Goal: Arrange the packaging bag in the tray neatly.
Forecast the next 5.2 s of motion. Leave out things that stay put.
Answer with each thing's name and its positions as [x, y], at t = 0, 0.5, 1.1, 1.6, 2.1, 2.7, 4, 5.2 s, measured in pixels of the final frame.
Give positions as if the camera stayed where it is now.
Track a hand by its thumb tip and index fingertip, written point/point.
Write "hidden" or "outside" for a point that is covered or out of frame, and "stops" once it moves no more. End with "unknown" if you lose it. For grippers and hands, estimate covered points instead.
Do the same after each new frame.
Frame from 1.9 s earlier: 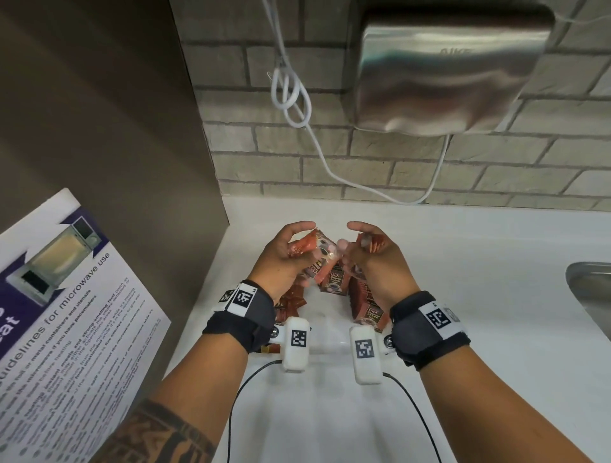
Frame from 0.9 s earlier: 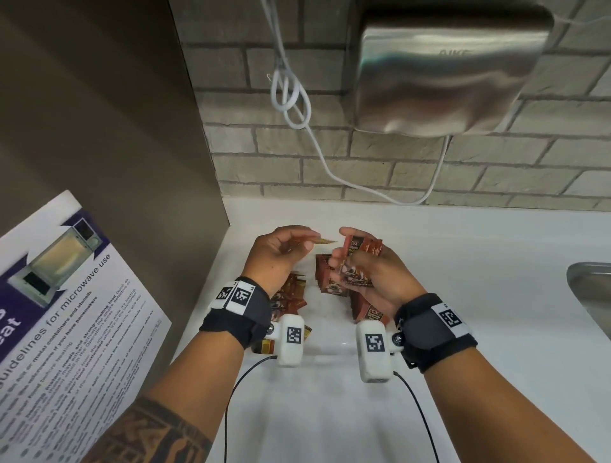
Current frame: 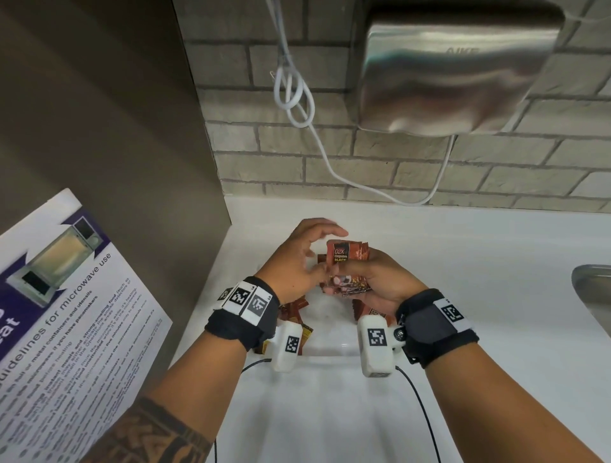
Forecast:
bunch of red-orange coffee sachets: [347, 265] [340, 272] [328, 250] [324, 252] [323, 256] [307, 286] [315, 304] [314, 316]
left hand: [330, 267]/[346, 235] [347, 293]/[365, 251] [348, 248]/[315, 202] [339, 247]/[343, 232] [337, 271]/[338, 241] [304, 303]/[314, 297] [333, 304]/[325, 298] [329, 311]/[326, 310]
right hand: [330, 273]/[323, 263] [322, 271]/[317, 266] [333, 260]/[326, 257] [338, 245]/[351, 237] [343, 240]/[339, 236] [348, 261]/[344, 264] [353, 258]/[344, 261] [347, 273]/[341, 280]

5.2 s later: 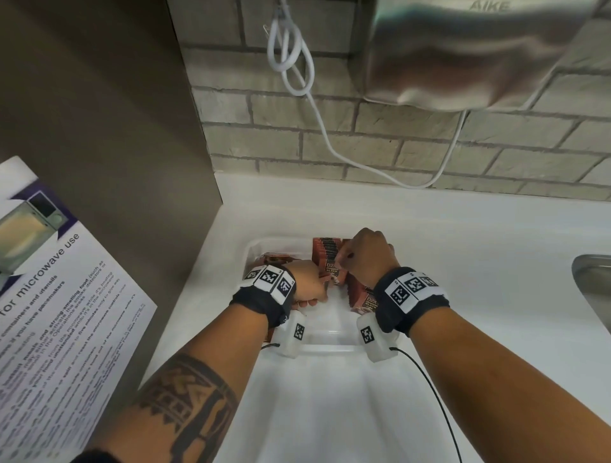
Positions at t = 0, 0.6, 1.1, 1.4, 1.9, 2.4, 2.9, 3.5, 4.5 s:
bunch of red-orange coffee sachets: [307, 302] [310, 293] [313, 285] [320, 253] [296, 255] hidden hidden [313, 302] [315, 302]
left hand: [324, 297]/[320, 296] [328, 293]/[320, 295] [325, 287]/[316, 289] [341, 267]/[337, 257] [299, 274]/[290, 275] [333, 296]/[323, 300] [333, 299]/[322, 304] [331, 300]/[323, 302] [333, 299]/[327, 299]
right hand: [343, 258]/[337, 265] [340, 263]/[333, 259] [344, 251]/[340, 254] [338, 248]/[337, 244] [352, 238]/[344, 248] [343, 258]/[340, 262] [342, 261]/[336, 267] [354, 257]/[342, 262] [352, 263]/[342, 268]

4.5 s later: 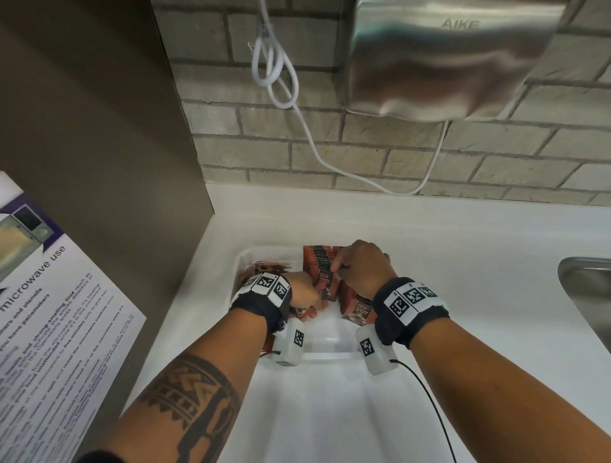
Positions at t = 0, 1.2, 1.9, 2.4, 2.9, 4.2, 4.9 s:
bunch of red-orange coffee sachets: [305, 310] hidden hidden [309, 275] [294, 280] hidden hidden
left hand: [324, 306]/[318, 307] [322, 313]/[314, 314] [326, 308]/[318, 310] [324, 291]/[327, 281] [308, 298]/[298, 299] [326, 310]/[318, 309] [319, 308]/[319, 310]
right hand: [341, 270]/[331, 275] [330, 278]/[326, 281] [332, 272]/[326, 271] [327, 266]/[325, 264] [337, 252]/[332, 256] [331, 272]/[327, 270] [338, 271]/[331, 272]

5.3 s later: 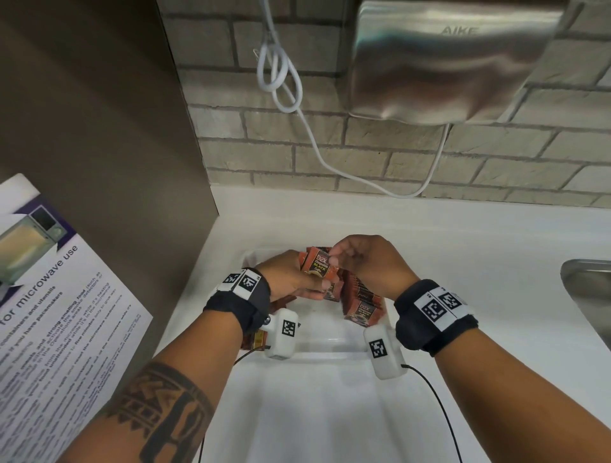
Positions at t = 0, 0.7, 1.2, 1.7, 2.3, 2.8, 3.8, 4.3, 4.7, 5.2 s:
bunch of red-orange coffee sachets: [318, 269] hidden hidden [321, 291] [320, 262] [326, 286] [329, 291] [331, 291] hidden hidden
bunch of red and orange coffee sachets: hidden hidden hidden hidden hidden hidden [269, 274] [269, 274] [277, 284] [272, 283]
left hand: [328, 286]/[335, 273] [325, 316]/[324, 311] [328, 312]/[320, 312] [318, 311]/[323, 311] [328, 285]/[329, 265] [311, 301]/[286, 296] [333, 317]/[332, 306] [332, 318]/[328, 311] [257, 284]/[267, 269] [257, 290]/[266, 259]
right hand: [331, 258]/[330, 257] [339, 277]/[332, 285] [337, 279]/[327, 281] [336, 271]/[330, 274] [332, 254]/[335, 255] [336, 277]/[331, 283] [337, 286]/[330, 285] [338, 276]/[332, 279] [290, 278]/[293, 289] [275, 279]/[278, 272]

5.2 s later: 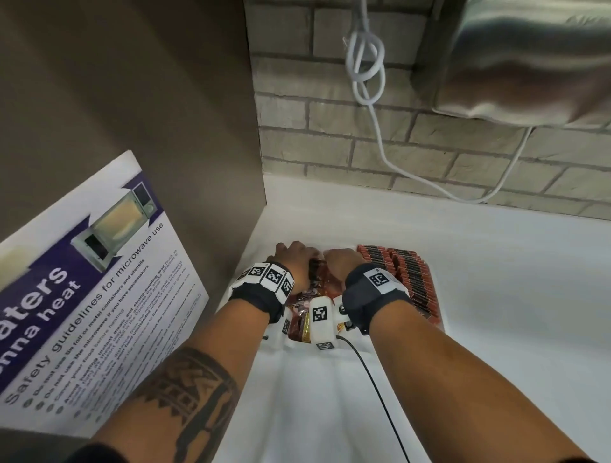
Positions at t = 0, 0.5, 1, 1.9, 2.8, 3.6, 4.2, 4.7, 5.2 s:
bunch of red and orange coffee sachets: [321, 277] [316, 273] [320, 256] [357, 240] [390, 243] [382, 239] [374, 235] [375, 234] [383, 238]
left hand: [306, 283]/[316, 253] [300, 275]/[309, 261] [302, 287]/[305, 240] [332, 203]/[363, 242] [386, 231]/[394, 226] [386, 237]/[384, 220] [380, 216]/[382, 222] [374, 222]/[380, 215] [398, 246]/[389, 226]
right hand: [326, 273]/[327, 267] [327, 275]/[329, 277] [324, 264]/[319, 261] [365, 236]/[367, 237] [396, 244]/[407, 254] [417, 217]/[405, 228] [399, 274]/[386, 249] [389, 259]/[393, 242] [415, 230]/[426, 215]

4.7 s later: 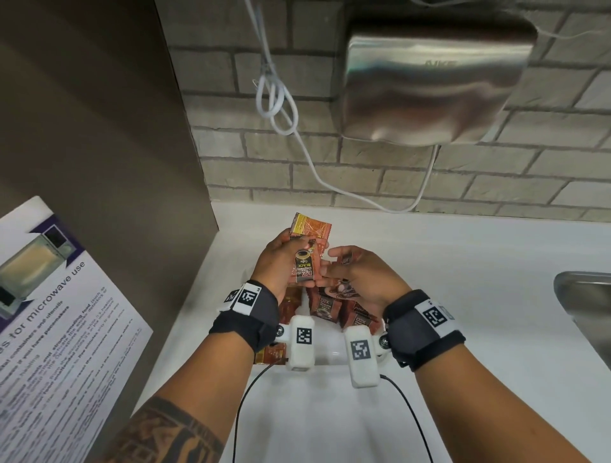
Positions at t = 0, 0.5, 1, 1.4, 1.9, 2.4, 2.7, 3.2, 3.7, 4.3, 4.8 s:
bunch of red and orange coffee sachets: [308, 250] [315, 253] [308, 243] [317, 245] [326, 249] [313, 247] [324, 250] [331, 252] [346, 254] [350, 259] [347, 283]
left hand: [306, 240]/[312, 232] [327, 260]/[321, 242] [312, 248]/[315, 235] [321, 241]/[323, 243] [319, 248]/[327, 245] [313, 243]/[315, 238] [306, 241]/[315, 236] [314, 240]/[323, 241] [305, 260]/[328, 243] [340, 271]/[331, 249] [349, 301]/[375, 251]
right hand: [321, 273]/[326, 257] [341, 244]/[352, 229] [348, 244]/[350, 222] [318, 267]/[328, 243] [326, 264]/[331, 233] [326, 260]/[328, 240] [325, 267]/[326, 239] [326, 273]/[329, 244] [338, 253]/[342, 233] [330, 256]/[328, 246] [331, 269]/[330, 260]

